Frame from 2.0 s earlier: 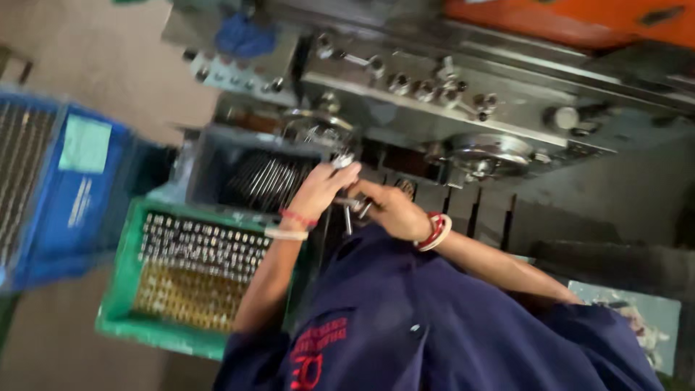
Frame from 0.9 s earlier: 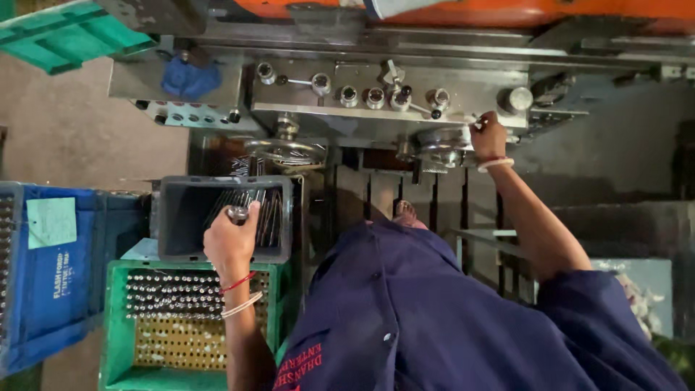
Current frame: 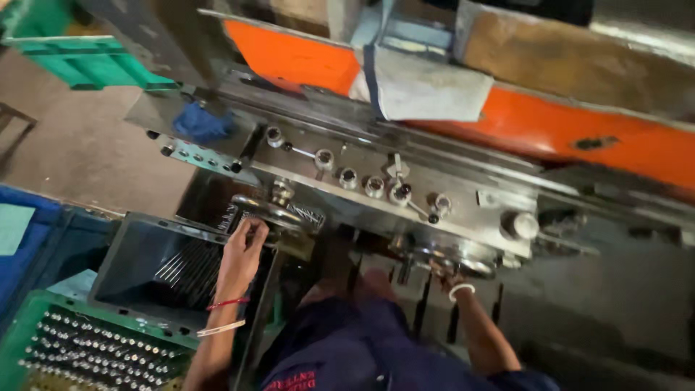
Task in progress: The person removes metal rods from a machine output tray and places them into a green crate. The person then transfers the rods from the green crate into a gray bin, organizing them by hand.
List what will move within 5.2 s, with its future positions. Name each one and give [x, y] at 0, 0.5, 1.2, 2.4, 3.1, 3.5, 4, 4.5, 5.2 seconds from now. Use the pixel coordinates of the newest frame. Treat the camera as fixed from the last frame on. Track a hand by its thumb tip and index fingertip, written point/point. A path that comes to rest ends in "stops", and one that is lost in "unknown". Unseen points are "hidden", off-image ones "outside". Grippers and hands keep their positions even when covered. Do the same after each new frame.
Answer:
chrome handwheel: [451, 258] [454, 248] [450, 244] hidden hidden hidden hidden hidden hidden
shiny steel rod: [251, 229] [279, 210] [247, 205] [32, 243] outside outside outside [27, 371] [35, 347]
shiny steel rod: hidden hidden hidden hidden hidden hidden hidden [156, 258] [96, 221]
left hand: [265, 228]/[265, 229] [294, 208]/[289, 202] [257, 201]/[253, 202] [30, 213]/[55, 226] outside outside/[12, 238] outside/[19, 266] [44, 347]/[41, 367] [31, 332]/[39, 354]
right hand: [429, 255]/[428, 264] [434, 246]/[431, 248] [430, 253]/[434, 252] [220, 149]/[232, 143] [38, 197]/[68, 216] outside/[33, 227] [35, 279]/[34, 275] [165, 245]/[154, 240] [100, 236]/[94, 228]

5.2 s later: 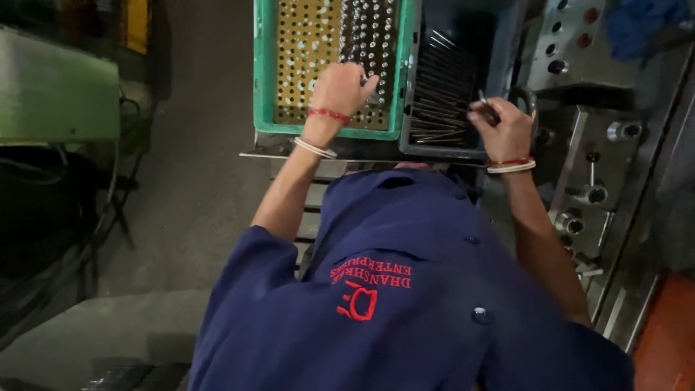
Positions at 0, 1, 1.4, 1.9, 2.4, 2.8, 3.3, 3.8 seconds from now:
shiny steel rod: [486, 106] [473, 111] [493, 103] [494, 144] [503, 129] [370, 109] [372, 128] hidden
left hand: [377, 77]/[357, 83] [483, 53]/[492, 61] [519, 101]/[508, 104] [512, 130]/[490, 147] [531, 132]/[525, 135] [380, 122]/[376, 109] [380, 144]/[378, 124] [346, 141]/[360, 121]
right hand: [471, 113]/[478, 104] [468, 139]/[488, 137] [515, 157]/[521, 150] [502, 170]/[501, 168] [490, 184]/[491, 211] [559, 320]/[565, 313] [609, 330]/[608, 328] [456, 93]/[466, 77]

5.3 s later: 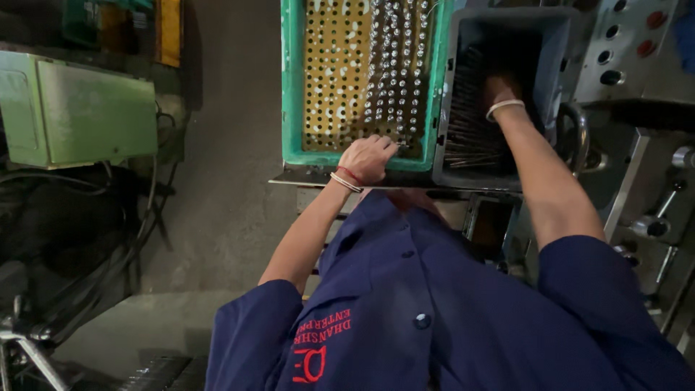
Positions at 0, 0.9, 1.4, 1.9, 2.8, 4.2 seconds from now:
right hand: [480, 66]/[480, 69] [473, 81]/[475, 83] [495, 75]/[512, 60] [503, 63]/[521, 51] [507, 65]/[525, 48] [500, 89]/[525, 75]

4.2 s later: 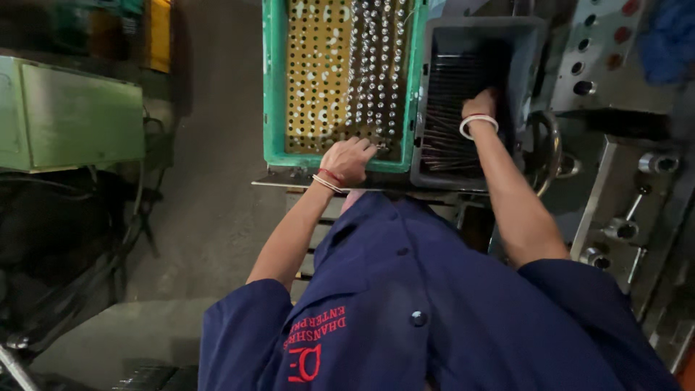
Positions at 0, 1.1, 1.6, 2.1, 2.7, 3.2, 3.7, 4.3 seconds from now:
left hand: [362, 166]/[371, 154] [363, 164]/[369, 155] [360, 167]/[368, 157] [359, 170]/[369, 157] [362, 172]/[370, 160] [364, 164]/[372, 152] [365, 166]/[375, 150] [391, 115]/[408, 120]
right hand: [467, 91]/[491, 78] [457, 104]/[478, 89] [456, 118]/[471, 111] [458, 120]/[469, 117] [458, 107]/[460, 101] [449, 89]/[438, 61] [428, 107]/[429, 99] [428, 124]/[429, 113]

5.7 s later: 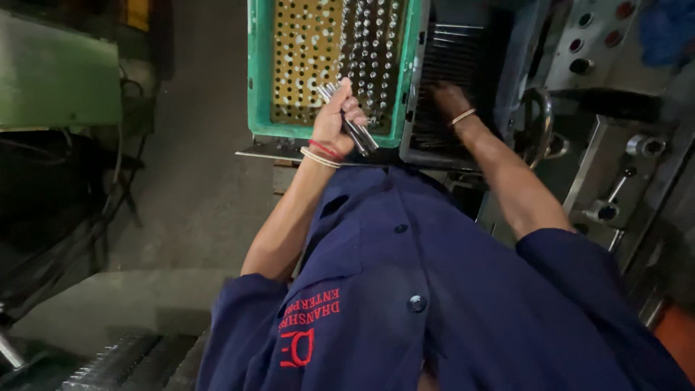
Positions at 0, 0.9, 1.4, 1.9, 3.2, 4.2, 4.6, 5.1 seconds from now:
bundle of steel rods: [347, 117] [337, 134] [342, 133] [340, 135] [335, 118] [342, 127] [350, 125] [359, 108]
bundle of steel rods: hidden hidden hidden hidden hidden hidden [426, 117] [455, 100]
left hand: [345, 77]/[346, 92] [333, 92]/[336, 107] [337, 94]/[338, 108] [334, 96]/[336, 110] [332, 81]/[332, 95] [342, 94]/[344, 104] [352, 90]/[353, 102] [357, 80]/[368, 78]
right hand: [427, 83]/[422, 80] [457, 121]/[455, 124] [458, 128]/[456, 128] [457, 135]/[455, 132] [430, 120]/[423, 102] [424, 121]/[416, 114] [416, 119]/[413, 109] [446, 112]/[456, 107]

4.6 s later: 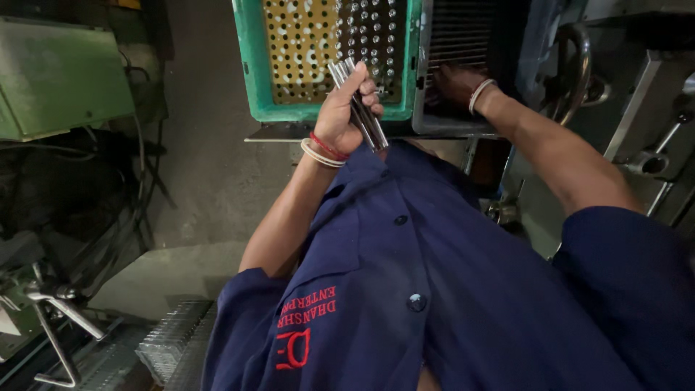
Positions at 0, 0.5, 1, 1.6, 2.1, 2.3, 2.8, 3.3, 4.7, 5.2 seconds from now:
bundle of steel rods: [358, 105] [366, 86] [365, 90] [357, 99] [352, 99] [348, 96] [347, 95] [343, 96] stops
bundle of steel rods: [443, 78] [476, 57] [378, 85] [370, 94] [364, 95] stops
left hand: [357, 67]/[359, 79] [361, 56]/[373, 51] [370, 59]/[371, 47] [356, 67]/[358, 58] [349, 66]/[351, 58] [343, 65]/[345, 55] [339, 63]/[343, 55] [337, 66]/[339, 57] [341, 67]/[342, 59] [340, 70]/[341, 62]
right hand: [432, 82]/[428, 70] [465, 73]/[476, 65] [464, 68]/[467, 62] [477, 85]/[481, 86] [479, 51]/[482, 46] [460, 55]/[464, 45] outside [454, 13]/outside outside unknown

